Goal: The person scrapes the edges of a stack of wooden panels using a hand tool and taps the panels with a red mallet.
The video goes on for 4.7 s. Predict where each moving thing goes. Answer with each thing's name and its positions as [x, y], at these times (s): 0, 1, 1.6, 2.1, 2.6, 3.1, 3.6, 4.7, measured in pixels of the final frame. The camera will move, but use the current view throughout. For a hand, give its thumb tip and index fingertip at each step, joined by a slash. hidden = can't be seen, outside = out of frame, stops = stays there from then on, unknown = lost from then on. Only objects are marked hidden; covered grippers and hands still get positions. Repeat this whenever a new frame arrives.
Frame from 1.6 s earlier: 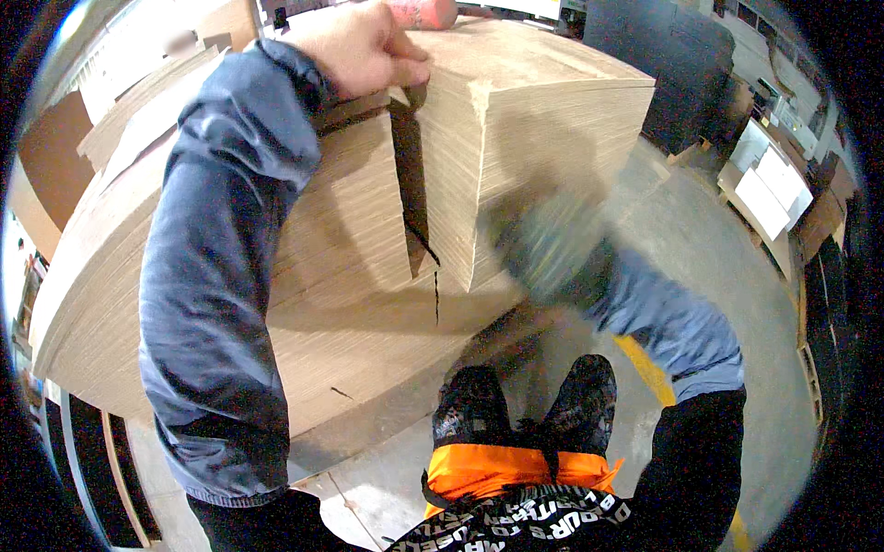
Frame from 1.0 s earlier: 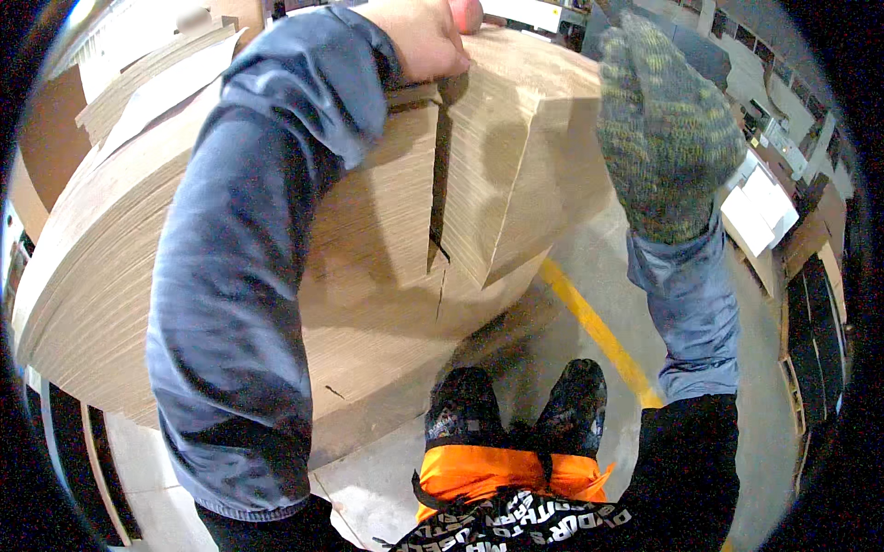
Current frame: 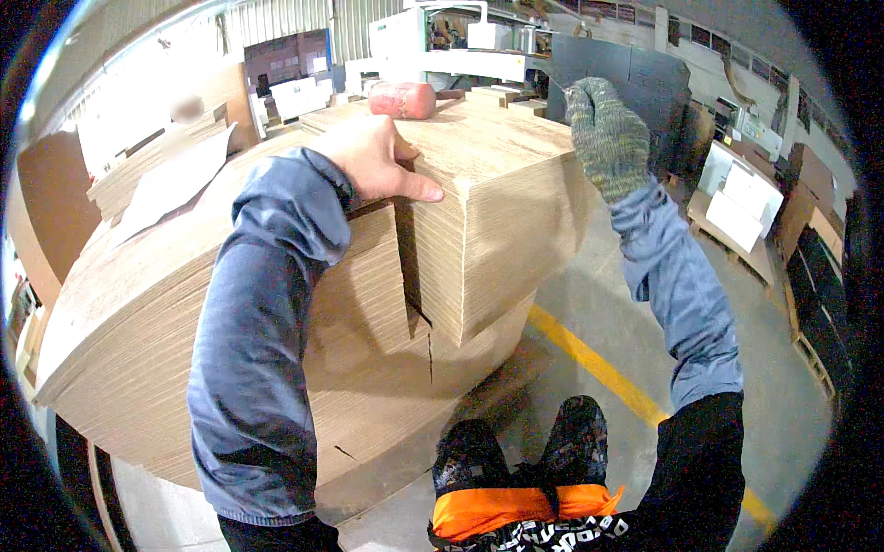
flat black scraper blade: hidden [573, 129] [458, 363] [452, 341] [442, 349] hidden hidden [554, 112]
left hand: [433, 195]/[404, 167] [437, 196]/[405, 162] [426, 193]/[403, 152] [429, 190]/[407, 159] [421, 186]/[402, 153] [412, 178]/[395, 153] [409, 180]/[394, 159] [418, 190]/[402, 157]
right hand: [577, 91]/[585, 91] [583, 128]/[590, 136] [494, 350]/[489, 341] [496, 342]/[488, 331] [486, 327]/[478, 314] [477, 238]/[470, 221] [478, 210]/[474, 193] [559, 120]/[569, 124]

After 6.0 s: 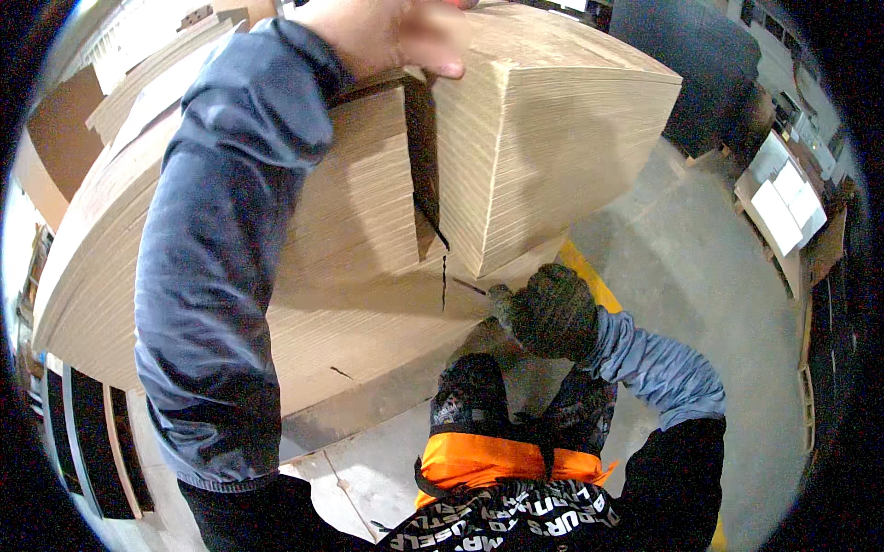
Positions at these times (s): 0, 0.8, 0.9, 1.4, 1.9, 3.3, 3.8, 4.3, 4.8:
flat black scraper blade: [474, 288] [495, 233] [498, 225] hidden hidden [492, 92] [488, 283] [456, 283] [452, 273]
left hand: [458, 72]/[429, 46] [460, 68]/[429, 30] [453, 67]/[423, 26] [448, 69]/[412, 31] [428, 65]/[415, 32] [444, 67]/[462, 111] [462, 278]/[469, 300] [425, 278]/[438, 303] [427, 267]/[439, 294]
right hand: [512, 311]/[509, 290] [540, 230]/[543, 213] [545, 233]/[545, 215] [512, 216]/[515, 188] [532, 175]/[526, 144] [546, 86]/[552, 63] [508, 257]/[517, 256] [490, 258]/[502, 257] [487, 263]/[495, 265]

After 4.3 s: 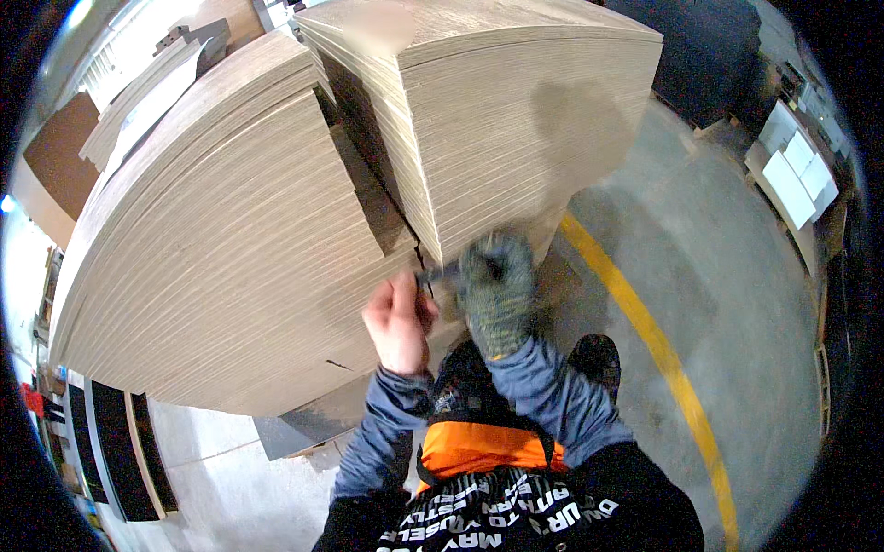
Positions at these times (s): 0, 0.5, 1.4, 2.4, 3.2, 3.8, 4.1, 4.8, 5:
red mallet: hidden hidden outside outside [540, 324] [500, 297] [506, 290] [508, 291] [518, 301]
flat black scraper blade: [438, 275] [435, 264] [190, 155] [188, 171] [187, 150] [183, 149] stops
left hand: [407, 271]/[422, 295] [408, 260]/[423, 286] [117, 158]/[143, 169] [119, 166]/[145, 180] [115, 150]/[142, 151] stops
right hand: [472, 248]/[485, 246] [472, 253]/[480, 254] outside outside [473, 320]/[492, 294] [467, 300]/[482, 277] [468, 297]/[483, 275] [475, 285]/[487, 266] [471, 297]/[481, 280]

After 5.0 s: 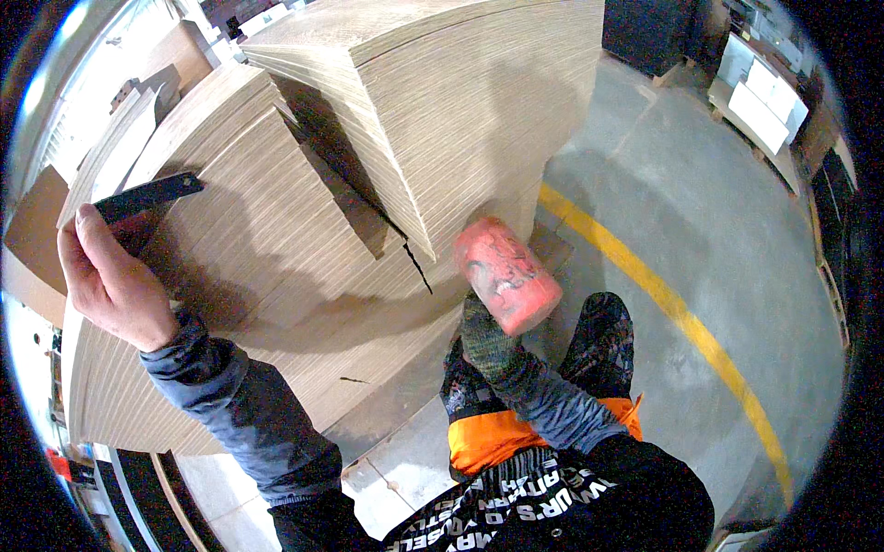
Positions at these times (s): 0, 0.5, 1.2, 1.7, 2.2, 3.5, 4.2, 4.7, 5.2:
red mallet: [506, 277] [492, 289] [493, 290] [497, 293] [541, 268] outside outside outside outside
flat black scraper blade: [142, 197] [143, 198] [143, 200] [144, 199] [151, 199] [154, 203] [152, 200] [158, 199] [166, 273]
left hand: [84, 212]/[105, 206] [84, 212]/[105, 205] [83, 213]/[103, 207] [86, 214]/[105, 208] [88, 214]/[114, 215] [93, 211]/[118, 215] [91, 206]/[118, 217] [96, 207]/[118, 211] [107, 320]/[134, 299]
right hand: [458, 284]/[463, 264] [457, 287]/[459, 271] [462, 282]/[462, 268] [464, 283]/[463, 244] [504, 268]/[506, 234] outside [438, 3]/outside [439, 1]/outside outside

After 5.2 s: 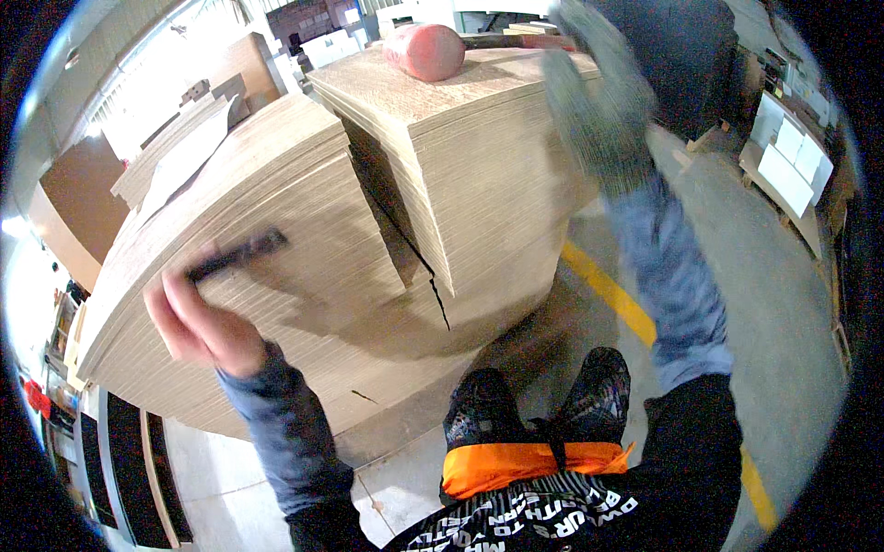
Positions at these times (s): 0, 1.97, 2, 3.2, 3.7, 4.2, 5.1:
red mallet: [434, 51] [434, 51] [434, 51] [434, 51] [411, 60] [645, 320] [492, 324]
flat black scraper blade: [235, 257] [448, 305] [442, 300] [491, 333] [491, 380] [501, 400] hidden
left hand: [173, 279]/[200, 269] [421, 302]/[436, 318] [416, 297]/[433, 313] [473, 331]/[469, 346] [486, 382]/[487, 384] [489, 398]/[491, 391] [478, 406]/[478, 404]
right hand: [546, 82]/[558, 44] [471, 297]/[484, 297] [468, 287]/[484, 289] [575, 164]/[599, 138] [493, 42]/[488, 35] [591, 314]/[588, 300] [472, 350]/[474, 335]

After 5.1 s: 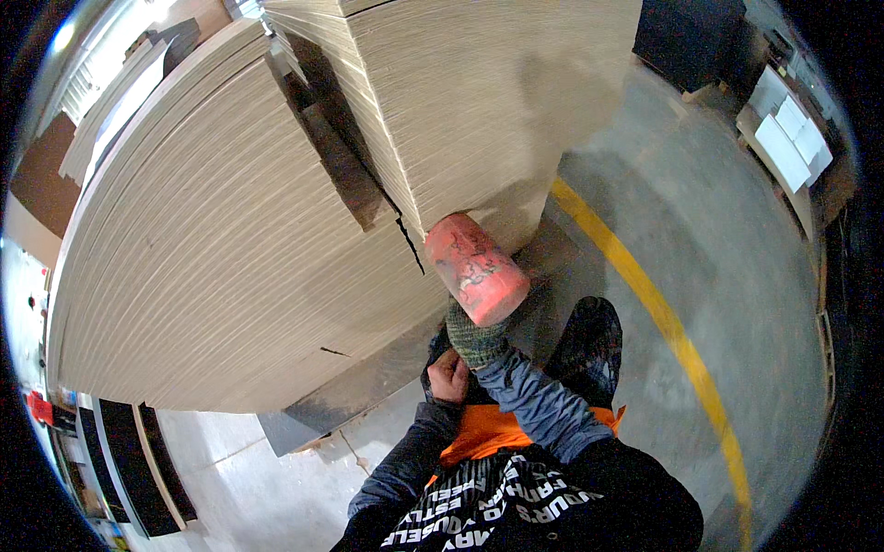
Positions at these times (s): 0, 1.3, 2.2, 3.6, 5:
red mallet: [477, 270] [482, 262] [489, 245] hidden outside
left hand: [462, 361]/[462, 358] [465, 359]/[463, 350] [468, 358]/[465, 355] [469, 357]/[470, 347] [436, 324]/[451, 330]

